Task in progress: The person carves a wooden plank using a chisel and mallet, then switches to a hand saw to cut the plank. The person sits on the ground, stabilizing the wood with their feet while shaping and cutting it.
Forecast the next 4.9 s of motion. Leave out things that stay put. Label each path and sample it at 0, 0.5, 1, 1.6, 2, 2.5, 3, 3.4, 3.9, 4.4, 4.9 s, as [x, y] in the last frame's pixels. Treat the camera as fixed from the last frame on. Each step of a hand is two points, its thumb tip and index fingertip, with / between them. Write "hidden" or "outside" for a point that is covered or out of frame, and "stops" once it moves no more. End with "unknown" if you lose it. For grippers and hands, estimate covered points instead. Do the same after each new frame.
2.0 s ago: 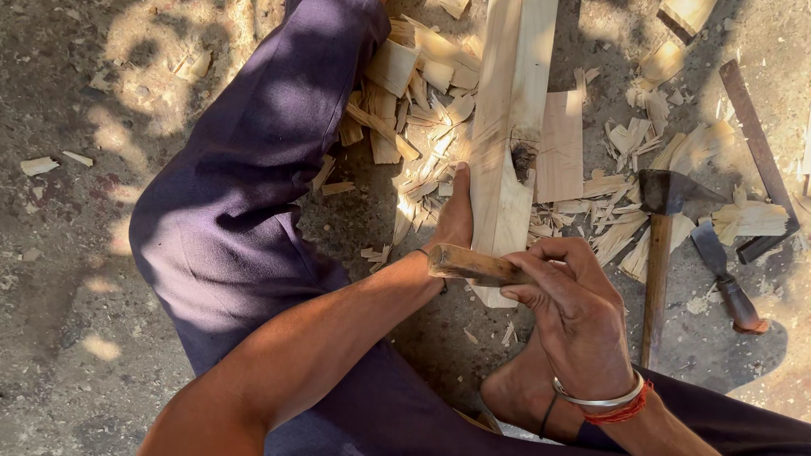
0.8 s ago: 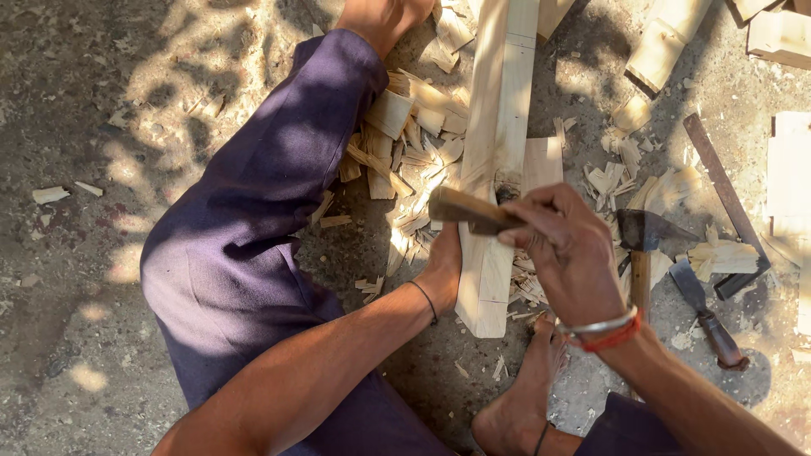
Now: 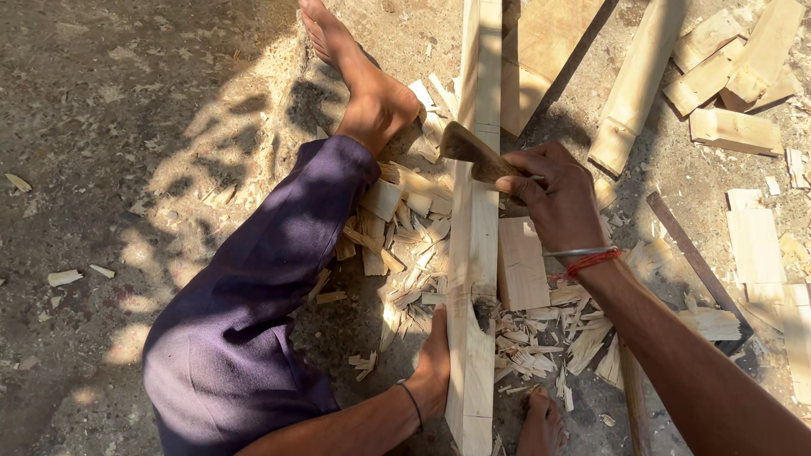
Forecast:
long pale wooden plank: [476, 209] [494, 220] [487, 229] [475, 239] [470, 194] [451, 178] [453, 179] [452, 162] [446, 171] [433, 196] [444, 202]
dark wooden marking gauge: [489, 162] [494, 131] [482, 206] [464, 221] [477, 104] [505, 226] [480, 247] [544, 204] [613, 201] [679, 252] [648, 250]
left hand: [326, 6]/outside [358, 51]/[341, 22] [354, 59]/[352, 28] [342, 51]/[362, 13] [426, 298]/[455, 327] [412, 286]/[438, 309] [433, 263]/[410, 253] [469, 207]/[434, 153] [424, 237]/[412, 192] [377, 310]/[360, 268] [435, 244]/[420, 215]
right hand: [502, 185]/[498, 168] [511, 144]/[506, 125] [508, 217]/[492, 204] [479, 235]/[479, 214] [487, 117]/[484, 104] [505, 228]/[499, 224] [483, 253]/[478, 251] [551, 202]/[534, 199] [621, 209]/[604, 208] [690, 258]/[667, 244] [654, 257]/[639, 253]

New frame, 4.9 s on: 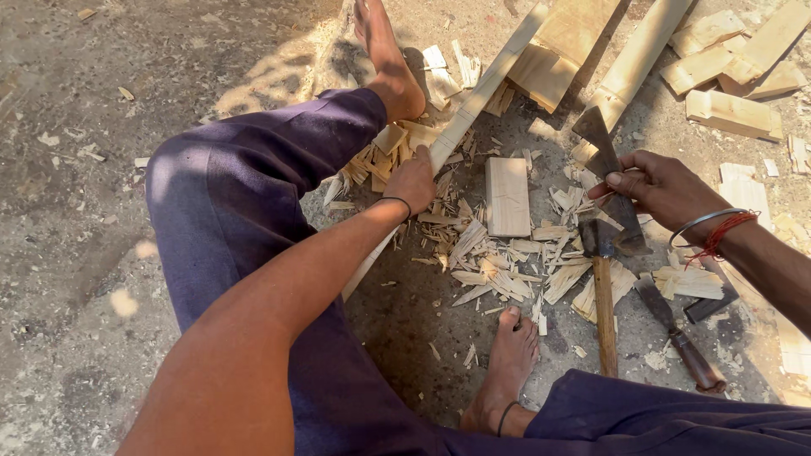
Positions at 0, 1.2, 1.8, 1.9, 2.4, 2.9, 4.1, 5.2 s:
long pale wooden plank: [444, 146] [441, 173] [441, 163] [443, 160] [447, 152] [446, 147] [446, 179] [447, 177]
dark wooden marking gauge: [610, 175] [440, 151] [450, 137] [461, 112] [462, 106] [476, 122] [461, 122] [454, 140]
left hand: [433, 183]/[423, 157] [430, 217]/[418, 185] [431, 216]/[423, 190] [431, 216]/[422, 191] [428, 212]/[419, 182] [440, 179]/[428, 163] [456, 198]/[439, 178] [450, 195]/[440, 163]
right hand: [612, 176]/[605, 181] [455, 169]/[452, 150] [458, 153]/[462, 142] [465, 131]/[474, 122] [464, 126]/[478, 118] [475, 141]/[480, 137] [465, 144]/[473, 134] [462, 156]/[468, 148]

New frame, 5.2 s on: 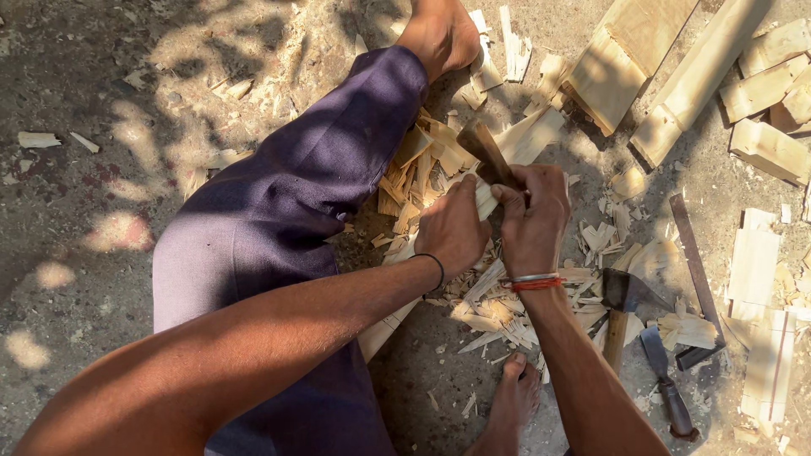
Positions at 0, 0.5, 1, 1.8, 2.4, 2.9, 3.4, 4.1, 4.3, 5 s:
long pale wooden plank: [475, 203] [474, 196] [470, 210] [471, 194] [450, 196] [412, 210] [435, 147] outside outside outside
dark wooden marking gauge: [495, 162] [580, 94] [492, 164] [616, 116] [566, 248] [602, 250] [556, 276] [549, 276] [560, 268] [585, 262]
left hand: [479, 229]/[467, 179] [478, 228]/[464, 176] [478, 228]/[463, 192] [474, 223]/[462, 190] [448, 230]/[429, 180] [411, 239]/[397, 210] [526, 275]/[534, 267] [506, 326]/[528, 340] [505, 330]/[525, 335] [479, 290]/[461, 258]
right hand: [503, 186]/[511, 175] [572, 113]/[577, 103] [496, 190]/[506, 176] [620, 125]/[621, 117] [575, 259]/[579, 255] [617, 270]/[620, 263] [569, 293]/[573, 290] [563, 290]/[563, 284] [572, 283]/[572, 281] [596, 275]/[601, 276]

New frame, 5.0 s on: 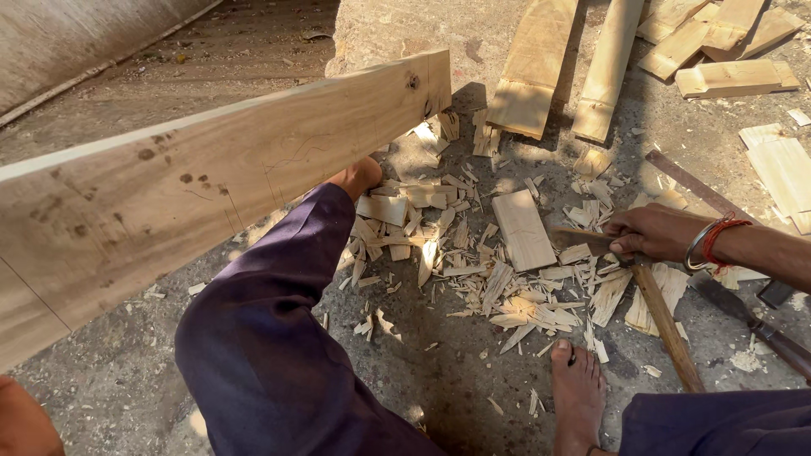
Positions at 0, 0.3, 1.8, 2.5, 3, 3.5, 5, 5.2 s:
long pale wooden plank: [215, 177] [225, 246] [470, 171] [468, 192] [467, 189] [468, 171] stops
dark wooden marking gauge: [596, 242] [605, 245] [450, 202] [436, 268] [431, 272] [435, 211] [424, 288] [426, 246]
left hand: [493, 294]/[483, 280] [407, 343]/[394, 324] [474, 300]/[441, 233] [477, 303]/[456, 262] [473, 301]/[440, 252] [472, 305]/[442, 251] [460, 304]/[440, 262] [455, 307]/[437, 269]
right hand: [609, 248]/[621, 249] [617, 249]/[632, 251] [465, 219]/[472, 210] [442, 285]/[450, 267] [441, 291]/[447, 269] [448, 228]/[457, 216] [432, 290]/[443, 277] [433, 255]/[448, 245]

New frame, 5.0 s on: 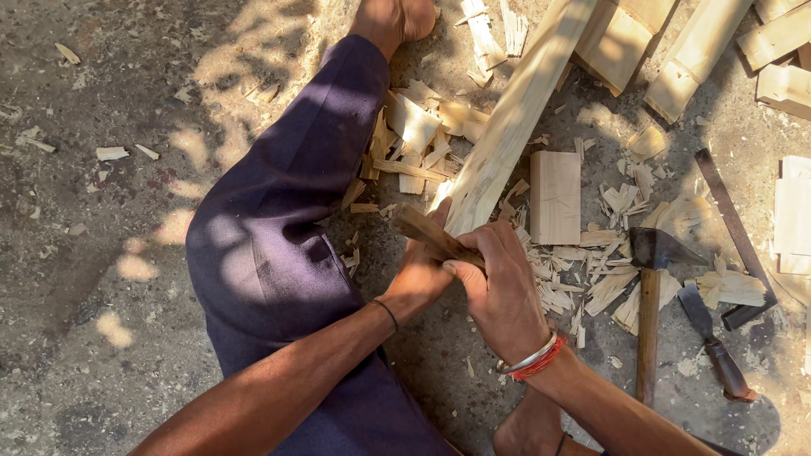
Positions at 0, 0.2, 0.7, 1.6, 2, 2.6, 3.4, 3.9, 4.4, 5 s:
long pale wooden plank: [517, 108] [516, 108] [522, 102] [514, 116] [500, 121] [488, 137] [506, 107] [487, 125] [504, 113] [455, 216]
dark wooden marking gauge: [444, 243] [456, 190] [453, 219] [495, 130] [457, 146] [514, 163] [532, 175] [553, 153] [538, 182] [543, 157]
left hand: [458, 257]/[449, 204] [451, 259]/[440, 209] [459, 270]/[455, 215] [442, 272]/[438, 203] [441, 274]/[425, 215] [421, 286]/[410, 233] [488, 165]/[475, 123] [423, 218]/[415, 174] [490, 139]/[487, 106] [435, 252]/[413, 198]
right hand: [455, 249]/[470, 237] [464, 205]/[483, 198] [462, 223]/[477, 211] [494, 151]/[513, 147] [462, 170]/[477, 161] [510, 171]/[513, 169] [529, 171]/[521, 175] [555, 150]/[541, 156] [543, 176]/[532, 180] [539, 164]/[531, 165]

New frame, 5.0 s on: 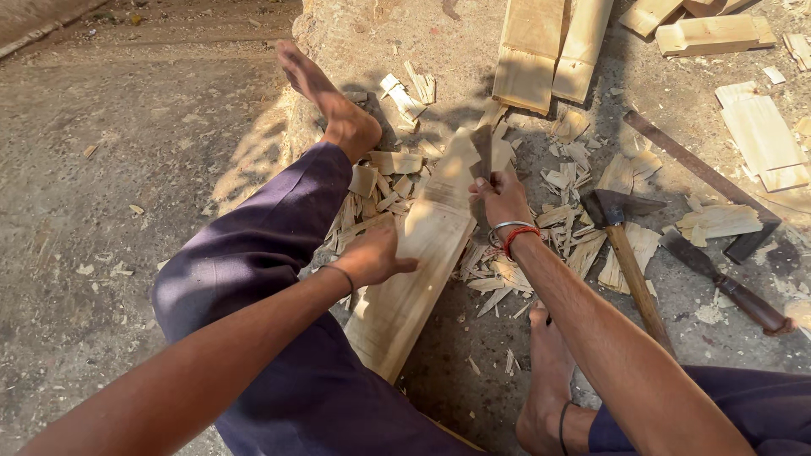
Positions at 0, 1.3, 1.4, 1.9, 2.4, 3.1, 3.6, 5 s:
long pale wooden plank: [424, 241] [371, 281] [375, 277] [402, 244] [411, 239] [415, 232] [416, 225] [411, 208]
dark wooden marking gauge: [482, 171] [509, 163] [505, 165] [419, 169] [446, 135] [434, 156] [451, 126] hidden
left hand: [415, 275]/[388, 237] [408, 246]/[400, 225] [408, 245]/[400, 221] [413, 249]/[403, 224] [416, 252]/[408, 239] [417, 252]/[408, 237] [415, 249]/[407, 231] [407, 248]/[390, 214]
right hand: [478, 177]/[476, 181] [506, 159]/[504, 166] [500, 161]/[499, 165] [420, 186]/[431, 173] [452, 150]/[463, 145] [441, 174]/[454, 168] [458, 144]/[468, 138] [557, 140]/[554, 124]

